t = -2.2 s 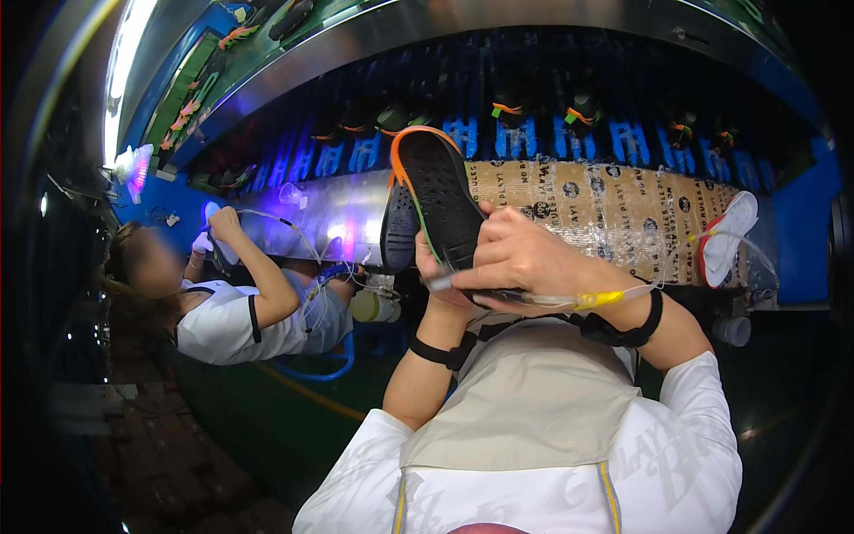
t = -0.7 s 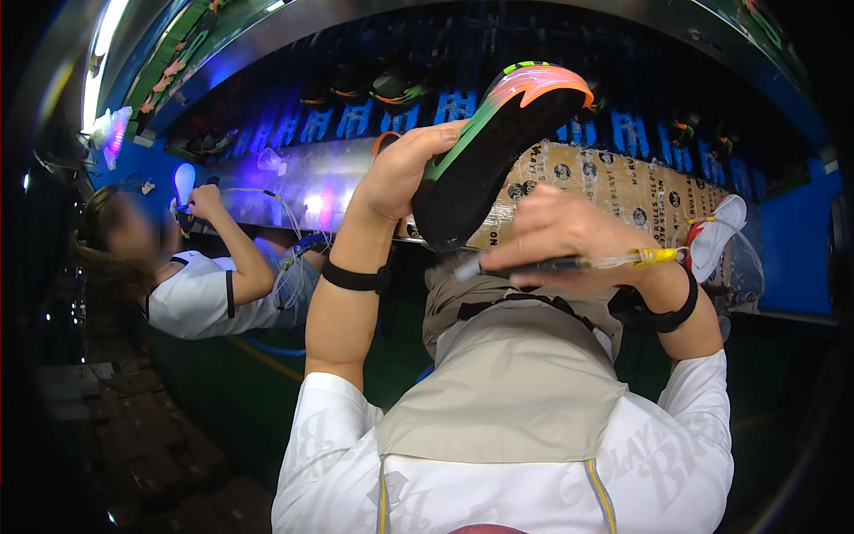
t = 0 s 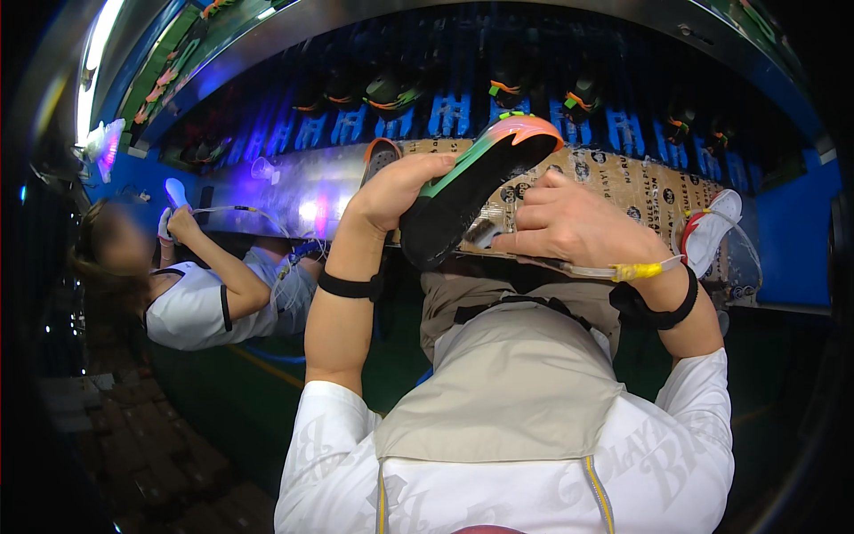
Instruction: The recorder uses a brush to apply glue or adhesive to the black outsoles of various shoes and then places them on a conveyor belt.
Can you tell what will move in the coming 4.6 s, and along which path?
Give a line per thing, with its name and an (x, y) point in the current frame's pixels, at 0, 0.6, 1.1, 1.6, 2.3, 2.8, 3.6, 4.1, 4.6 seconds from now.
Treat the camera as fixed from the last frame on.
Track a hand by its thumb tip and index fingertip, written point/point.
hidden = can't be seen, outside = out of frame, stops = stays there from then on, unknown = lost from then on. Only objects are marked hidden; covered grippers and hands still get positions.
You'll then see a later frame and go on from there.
black shoe sole with orange and green trim: (474, 187) (457, 191) (464, 189) (463, 193) (463, 185) (456, 193) (453, 214) outside outside
glue brush with yellow hose fitting: (547, 258) (556, 207) (534, 248) (522, 252) (560, 207) (577, 186) (581, 187) (579, 181) (572, 179)
left hand: (446, 158)/(475, 163) (423, 173)/(462, 175) (436, 185)/(482, 182) (438, 194)/(483, 187) (445, 192)/(435, 159) (413, 196)/(464, 178) (420, 230)/(463, 208) (186, 41)/outside (242, 24)/(220, 35)
right hand: (528, 252)/(496, 243) (539, 215)/(521, 191) (506, 262)/(492, 235) (501, 275)/(484, 255) (540, 201)/(531, 196) (564, 183)/(562, 167) (568, 179)/(570, 157) stops

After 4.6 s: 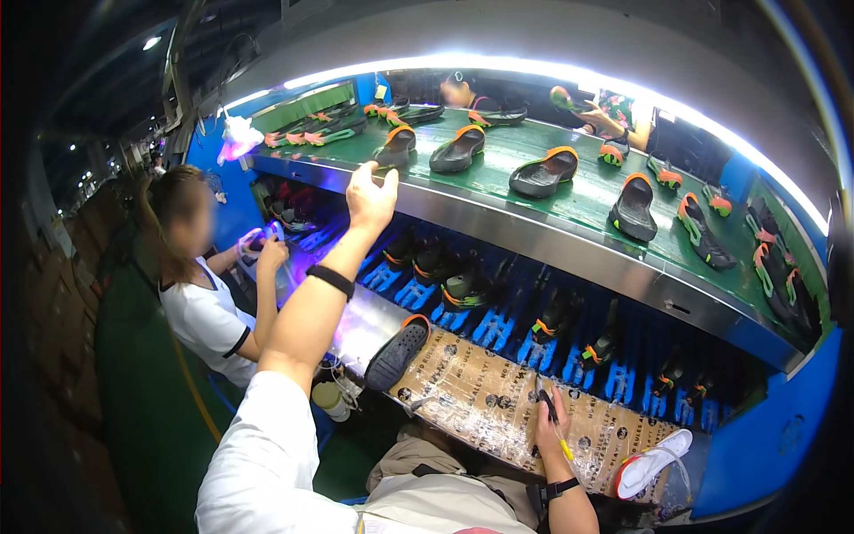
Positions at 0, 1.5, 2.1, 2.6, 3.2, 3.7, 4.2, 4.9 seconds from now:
glue brush with yellow hose fitting: (550, 407) (556, 404) (532, 383) (527, 380) (524, 379) stops
left hand: (392, 171)/(372, 163) outside (341, 496)/(330, 487) (351, 516)/(345, 517) (346, 500)/(325, 491) (351, 495)/(342, 491) stops
right hand: (543, 405)/(553, 387) (553, 398)/(564, 380) (523, 377)/(527, 363) (519, 374)/(524, 360) (514, 374)/(520, 359) stops

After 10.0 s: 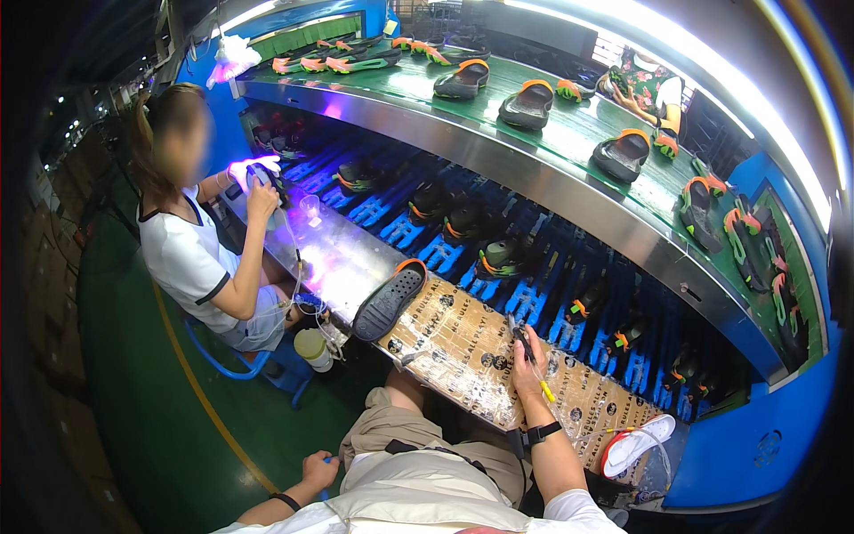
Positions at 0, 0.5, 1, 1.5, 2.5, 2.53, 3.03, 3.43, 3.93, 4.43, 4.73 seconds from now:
glue brush with yellow hose fitting: (527, 347) (526, 347) (527, 346) (524, 345) (521, 354) (521, 354) (518, 360) (519, 355) (517, 351) (503, 362) (482, 355)
black shoe sole with orange and green trim: (363, 61) (363, 61) (363, 61) (363, 61) (363, 61) (363, 61) (357, 54) (377, 70) (370, 89) (412, 350) (432, 374)
left hand: (337, 459)/(329, 456) (337, 460)/(330, 457) (338, 459)/(330, 456) (338, 458)/(330, 454) (359, 88)/(354, 81) (352, 79)/(347, 72) (331, 60)/(331, 57) (380, 67)/(366, 67) (378, 95)/(375, 88) (389, 321)/(427, 319) (396, 334)/(440, 334)
right hand: (517, 343)/(527, 326) (517, 343)/(526, 326) (517, 342)/(526, 325) (515, 341)/(525, 323) (513, 348)/(519, 333) (513, 349)/(518, 334) (511, 356)/(517, 341) (511, 351)/(518, 336) (507, 346)/(512, 333) (485, 355)/(480, 348) (459, 350)/(454, 343)

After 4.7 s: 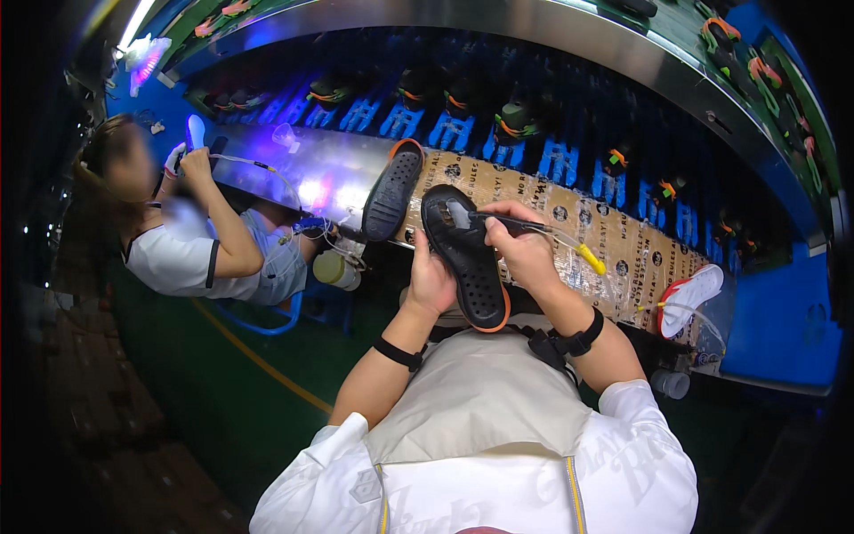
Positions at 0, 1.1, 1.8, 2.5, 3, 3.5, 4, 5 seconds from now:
glue brush with yellow hose fitting: (514, 223) (506, 224) (482, 282) (488, 250) (501, 254) (495, 252) (541, 212) (479, 263)
black shoe sole with orange and green trim: (466, 258) (469, 255) (420, 215) (384, 158) (471, 163) (479, 178) (410, 221) (432, 214)
left hand: (415, 225)/(463, 212) (412, 218)/(463, 201) (377, 191)/(444, 179) (307, 143)/(417, 122) (443, 102)/(490, 125) (493, 114)/(495, 163) (341, 208)/(411, 209) (405, 223)/(453, 214)
right hand: (487, 223)/(480, 216) (480, 222)/(473, 196) (458, 283)/(442, 268) (459, 270)/(442, 242) (477, 269)/(452, 247) (476, 253)/(451, 239) (523, 211)/(515, 202) (455, 270)/(447, 252)

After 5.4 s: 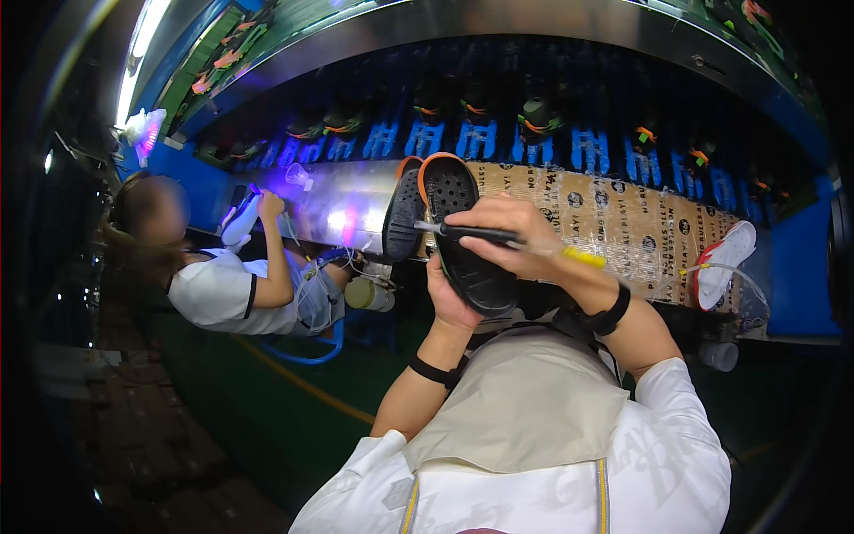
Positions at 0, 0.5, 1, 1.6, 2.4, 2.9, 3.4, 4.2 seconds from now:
glue brush with yellow hose fitting: (491, 236) (498, 243) (504, 255) (510, 270) (532, 269) (539, 247) (525, 286) (545, 225)
black shoe sole with orange and green trim: (466, 234) (459, 230) (427, 214) (405, 175) (482, 186) (469, 206) (463, 216) (459, 211)
left hand: (435, 243)/(471, 219) (428, 240)/(468, 219) (401, 228)/(446, 201) (365, 209)/(434, 168) (435, 177)/(474, 183) (433, 195)/(472, 192) (436, 219)/(481, 211) (439, 229)/(458, 204)
right hand: (474, 232)/(462, 214) (478, 230)/(467, 210) (480, 262)/(464, 241) (490, 302)/(465, 284) (509, 293)/(479, 276) (515, 269)/(498, 246) (506, 301)/(481, 284) (521, 227)/(509, 221)

